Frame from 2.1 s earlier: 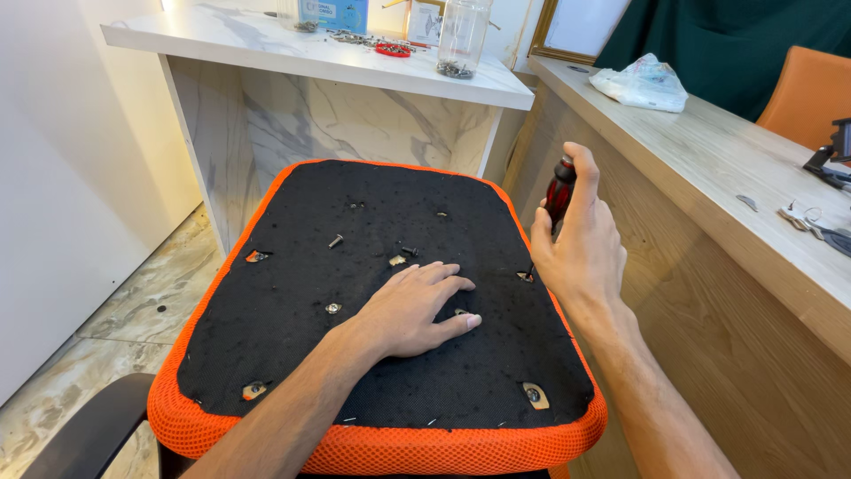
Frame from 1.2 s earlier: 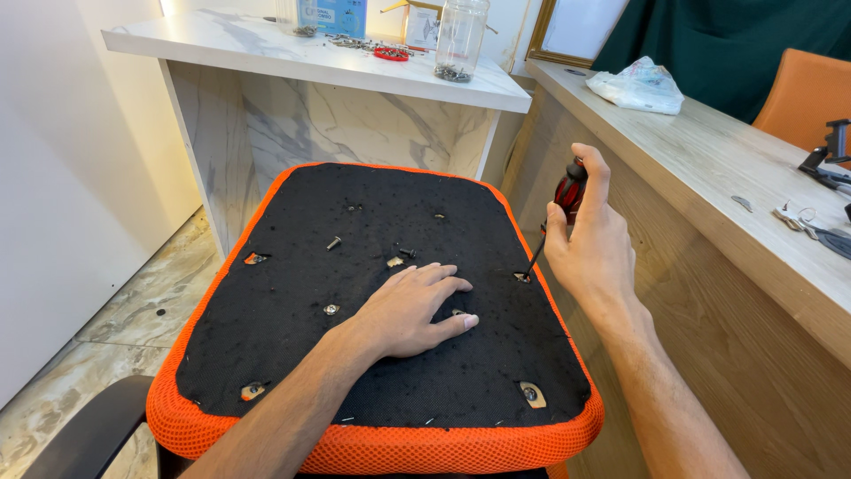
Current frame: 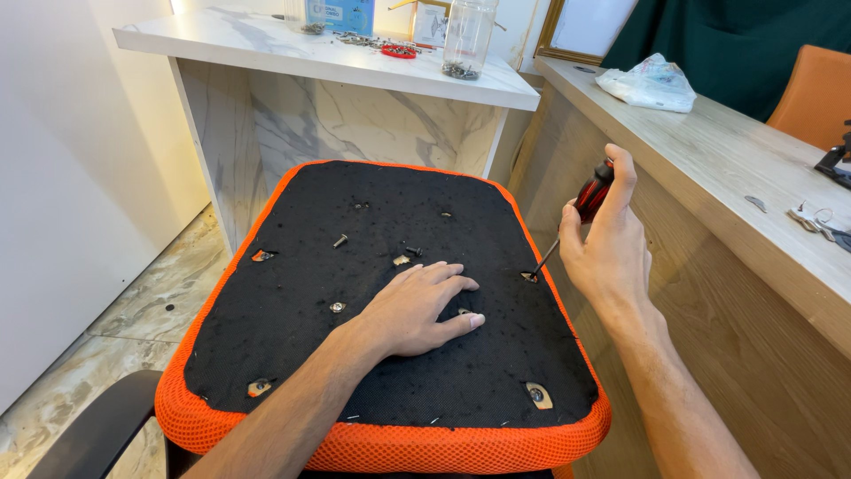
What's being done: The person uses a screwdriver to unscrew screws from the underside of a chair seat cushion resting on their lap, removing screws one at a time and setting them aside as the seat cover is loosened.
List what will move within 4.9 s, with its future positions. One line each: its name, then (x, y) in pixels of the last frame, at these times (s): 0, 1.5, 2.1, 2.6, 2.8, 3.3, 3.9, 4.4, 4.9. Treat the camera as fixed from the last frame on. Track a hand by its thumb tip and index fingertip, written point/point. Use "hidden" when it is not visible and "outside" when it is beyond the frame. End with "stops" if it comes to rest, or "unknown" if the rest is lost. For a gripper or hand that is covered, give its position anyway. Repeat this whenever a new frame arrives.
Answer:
red and black screwdriver: (580, 216) (554, 207) (574, 209) (570, 208) (577, 211) stops
right hand: (566, 206)/(616, 144) (542, 210)/(574, 148) (566, 196)/(603, 134) (558, 206)/(596, 141) (565, 199)/(605, 142) (560, 207)/(601, 144) (565, 201)/(607, 149) (563, 200)/(605, 135) (564, 209)/(606, 141)

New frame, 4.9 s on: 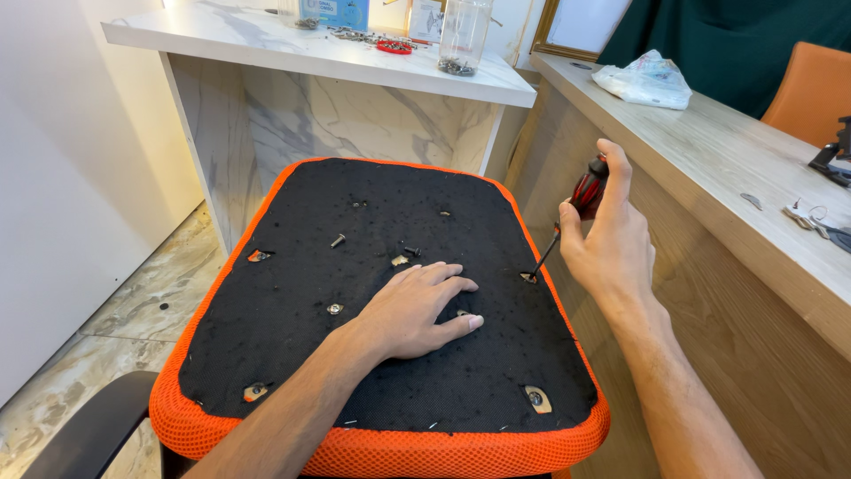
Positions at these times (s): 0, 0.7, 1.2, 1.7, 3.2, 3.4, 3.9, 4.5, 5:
right hand: (564, 207)/(608, 138) (565, 204)/(609, 137) (560, 219)/(597, 144) (556, 212)/(606, 151) (559, 222)/(599, 139) (555, 222)/(599, 145) (548, 213)/(599, 143) (557, 215)/(604, 142) (560, 220)/(611, 147)

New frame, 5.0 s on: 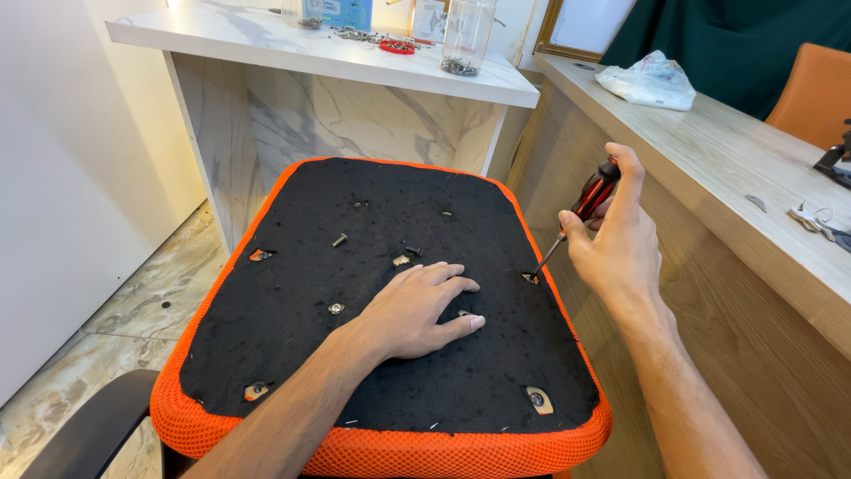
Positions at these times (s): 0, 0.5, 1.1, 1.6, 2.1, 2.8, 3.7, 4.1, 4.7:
red and black screwdriver: (581, 213) (612, 234) (619, 270) (549, 249) (525, 265) (549, 261) (553, 263) (512, 238) (511, 238)
small dark screw: (533, 274) (534, 276) (545, 276) (471, 259) (455, 299) (469, 307) stops
left hand: (478, 324)/(469, 289) (477, 324)/(469, 288) (476, 324)/(468, 288) (459, 290)/(455, 264) (427, 276)/(422, 245) (459, 315)/(460, 299) (465, 320)/(462, 309) stops
right hand: (565, 219)/(618, 147) (604, 230)/(670, 192) (625, 264)/(683, 257) (562, 233)/(609, 231) (541, 242)/(577, 228) (569, 232)/(604, 215) (550, 238)/(611, 199) (508, 232)/(551, 167) (496, 226)/(534, 159)

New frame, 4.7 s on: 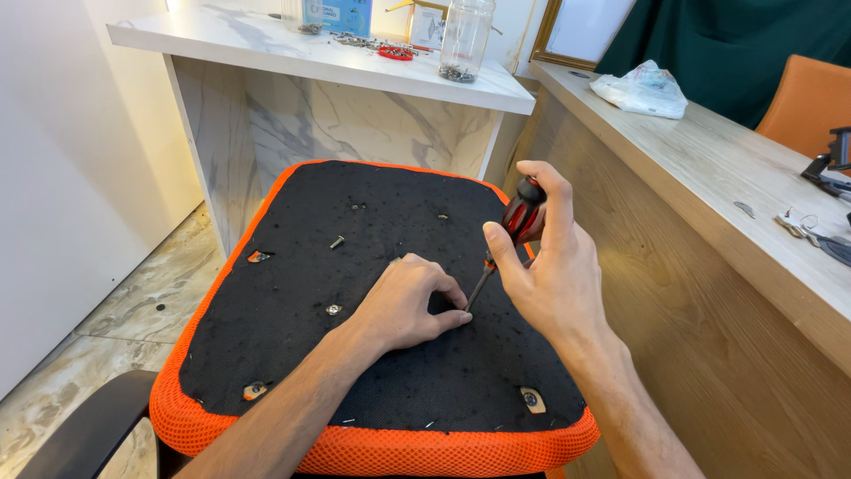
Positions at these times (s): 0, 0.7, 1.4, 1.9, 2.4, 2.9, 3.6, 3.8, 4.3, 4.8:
left hand: (465, 321)/(460, 307) (445, 320)/(457, 309) (447, 340)/(440, 300) stops
right hand: (492, 228)/(530, 163) (495, 242)/(552, 176) (483, 242)/(509, 151) (497, 235)/(552, 157) (490, 241)/(543, 170) (496, 232)/(544, 164) (482, 244)/(531, 170) (492, 247)/(524, 157) (510, 245)/(547, 158) (488, 247)/(541, 165)

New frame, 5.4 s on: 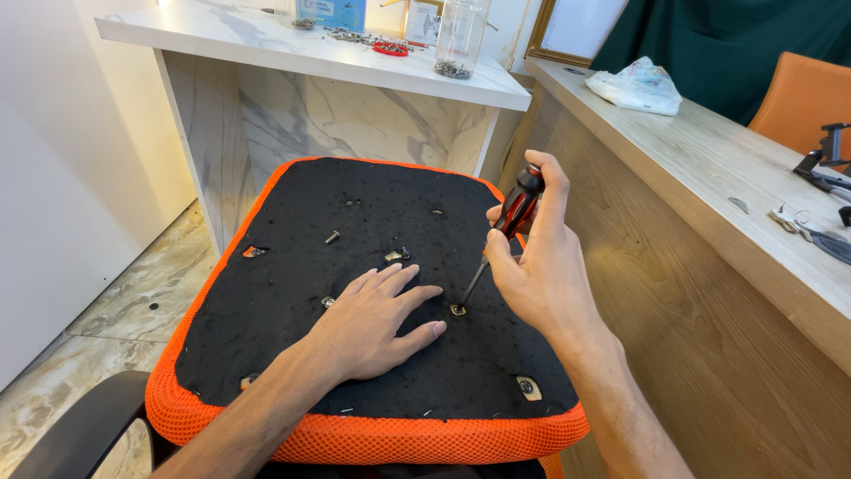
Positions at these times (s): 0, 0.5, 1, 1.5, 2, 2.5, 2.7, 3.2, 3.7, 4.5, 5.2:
left hand: (438, 330)/(432, 292) (438, 330)/(432, 292) (438, 329)/(431, 292) (437, 330)/(431, 292) (437, 330)/(431, 292) (437, 330)/(431, 291) (437, 329)/(431, 291) (436, 329)/(431, 292) (436, 330)/(430, 293) (433, 332)/(429, 294) (345, 440)/outside
right hand: (494, 231)/(535, 149) (479, 233)/(521, 147) (471, 235)/(511, 160) (473, 233)/(521, 161) (483, 232)/(523, 153) (488, 229)/(526, 151) (478, 231)/(524, 160) (493, 225)/(534, 153) (491, 224)/(526, 151) (485, 228)/(519, 151) (498, 227)/(525, 152)

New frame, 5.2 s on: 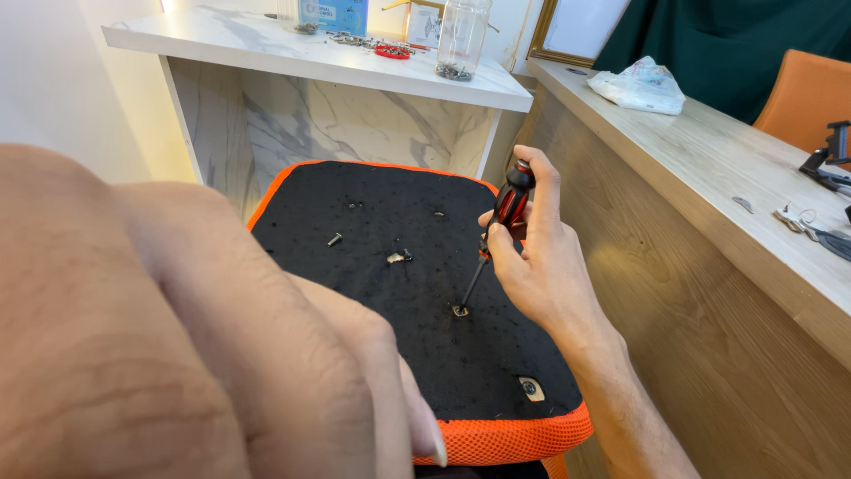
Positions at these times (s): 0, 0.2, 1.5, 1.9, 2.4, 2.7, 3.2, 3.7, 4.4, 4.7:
left hand: (345, 431)/outside (348, 383)/(364, 464) (178, 456)/(265, 460) outside outside unknown
right hand: (500, 225)/(526, 149) (501, 225)/(531, 149) (507, 227)/(540, 153) (500, 232)/(536, 151) (500, 232)/(535, 152) (501, 233)/(535, 153) (499, 232)/(535, 152) (504, 233)/(540, 154) (490, 226)/(534, 152) (483, 231)/(526, 154)

